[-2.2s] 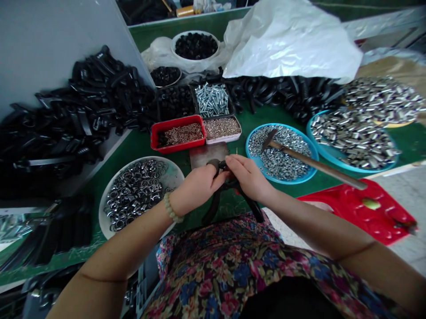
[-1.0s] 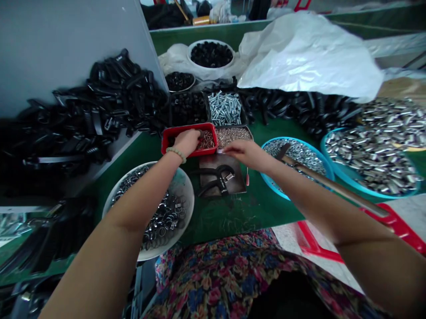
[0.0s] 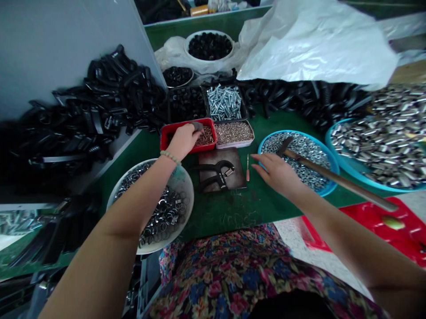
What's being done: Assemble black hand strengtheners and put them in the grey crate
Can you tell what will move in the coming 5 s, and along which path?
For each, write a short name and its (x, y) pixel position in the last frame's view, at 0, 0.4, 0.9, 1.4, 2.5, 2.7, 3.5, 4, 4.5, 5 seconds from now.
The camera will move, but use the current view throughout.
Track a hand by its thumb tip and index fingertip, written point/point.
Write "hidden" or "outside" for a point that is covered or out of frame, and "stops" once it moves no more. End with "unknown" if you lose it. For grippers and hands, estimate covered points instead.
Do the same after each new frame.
wooden-handled hammer: (322, 170) (319, 172) (285, 183) (245, 181) (294, 142) (294, 142) (294, 142) (294, 142) (310, 167) (247, 173)
left hand: (202, 137)/(204, 136) (216, 170)/(218, 168) (217, 178)/(219, 173) (214, 182)/(213, 164) (228, 127)/(227, 130) (227, 123)/(226, 125) (215, 171)/(215, 171) (217, 180)/(214, 180) (215, 183)/(214, 180) (215, 183)/(215, 182)
right hand: (254, 166)/(250, 158) (288, 159)/(290, 155) (268, 169)/(261, 160) (237, 175)/(232, 167) (236, 132)/(234, 131) (233, 133)/(232, 131) (223, 158)/(221, 159) (222, 161)/(221, 163) (303, 168)/(303, 159) (245, 174)/(240, 160)

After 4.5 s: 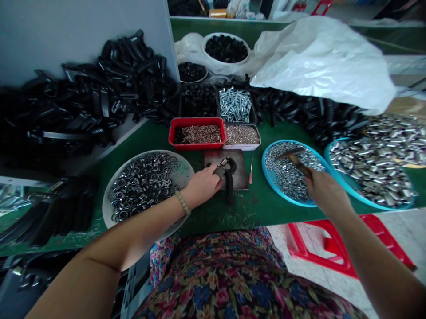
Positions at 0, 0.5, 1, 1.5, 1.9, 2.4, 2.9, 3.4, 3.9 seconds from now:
wooden-handled hammer: (311, 178) (256, 175) (258, 178) (277, 187) (281, 185) (281, 188) (270, 188) (253, 185) (316, 189)
left hand: (221, 182)/(218, 178) (221, 182)/(219, 181) (220, 183)/(218, 182) (240, 133)/(239, 134) (243, 130)/(240, 131) (227, 170)/(224, 169) (220, 185)/(217, 171) (209, 184)/(209, 179) (185, 133)/(187, 136)
right hand: (305, 178)/(305, 170) (254, 176)/(248, 162) (254, 178)/(248, 165) (270, 185)/(266, 169) (275, 185)/(271, 174) (274, 185)/(269, 174) (264, 193)/(260, 171) (257, 191)/(251, 175) (270, 177)/(274, 177)

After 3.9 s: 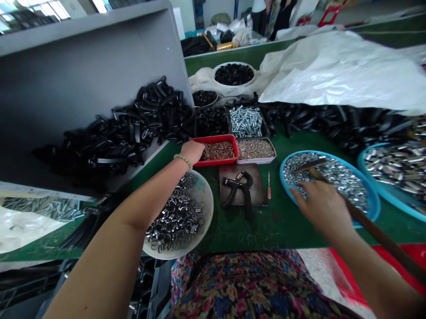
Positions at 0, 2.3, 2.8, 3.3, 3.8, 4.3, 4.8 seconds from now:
bunch of black hand strengtheners: (93, 220) (93, 220) (91, 225) (78, 243) outside outside outside
left hand: (199, 152)/(201, 154) (80, 223)/(73, 233) (77, 211)/(79, 227) (61, 235)/(79, 245) outside outside unknown
right hand: (288, 191)/(293, 191) (244, 125)/(248, 125) (92, 208)/(103, 206) (53, 236)/(71, 231) outside (99, 295)/(117, 279) (127, 274)/(138, 262)

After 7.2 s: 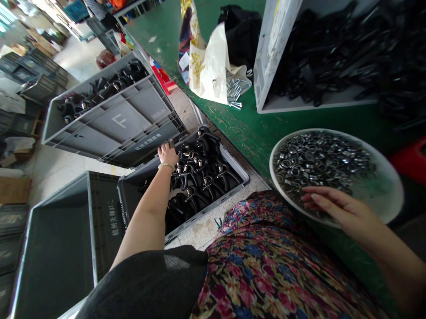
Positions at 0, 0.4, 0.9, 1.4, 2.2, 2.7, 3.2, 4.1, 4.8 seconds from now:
left hand: (179, 155)/(175, 146) (182, 150)/(174, 141) (194, 173)/(184, 161) (178, 156)/(179, 150) (184, 157)/(181, 149) (187, 176)/(181, 176) unknown
right hand: (313, 197)/(305, 191) (326, 199)/(316, 192) (314, 198)/(306, 192) (322, 199)/(313, 192) (330, 201)/(320, 194) (337, 204)/(327, 196) (337, 206)/(327, 198) (335, 208)/(326, 199) (339, 206)/(330, 198)

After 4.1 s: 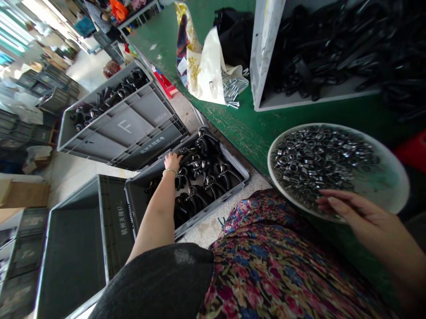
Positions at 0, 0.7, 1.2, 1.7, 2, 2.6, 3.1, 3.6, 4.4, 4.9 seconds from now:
left hand: (182, 156)/(179, 157) (193, 187)/(189, 187) (191, 179)/(188, 178) unknown
right hand: (328, 201)/(321, 193) (333, 199)/(325, 191) (342, 206)/(334, 196) (337, 201)/(329, 192) (334, 201)/(326, 192) (339, 203)/(331, 194) (419, 225)/(391, 213) outside unknown

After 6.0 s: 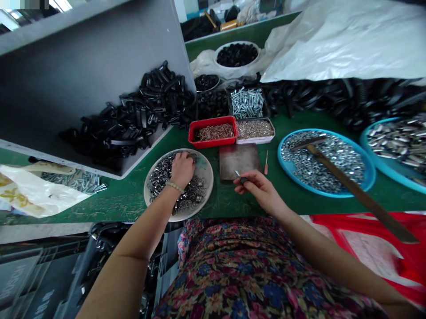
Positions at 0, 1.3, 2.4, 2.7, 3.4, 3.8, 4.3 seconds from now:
silver bolt: (238, 175) (313, 166) (252, 167) (245, 163) (247, 154) (239, 159) (247, 174)
black plastic knob: (243, 181) (321, 175) (263, 171) (254, 168) (255, 159) (244, 166) (254, 180)
black plastic handle: hidden hidden hidden hidden (162, 111) (223, 160) (233, 173)
small metal nut: hidden (296, 156) (247, 161) (242, 160) (246, 152) (239, 157) hidden
left hand: (193, 163)/(192, 163) (299, 160)/(297, 157) (234, 158)/(248, 164) (225, 144)/(233, 140) (201, 123)/(195, 116) (236, 153)/(227, 149) (247, 176)/(243, 163)
right hand: (245, 182)/(243, 178) (324, 178)/(320, 172) (263, 173)/(259, 169) (257, 168)/(254, 165) (257, 160)/(254, 158) (248, 174)/(239, 165) (258, 179)/(253, 173)

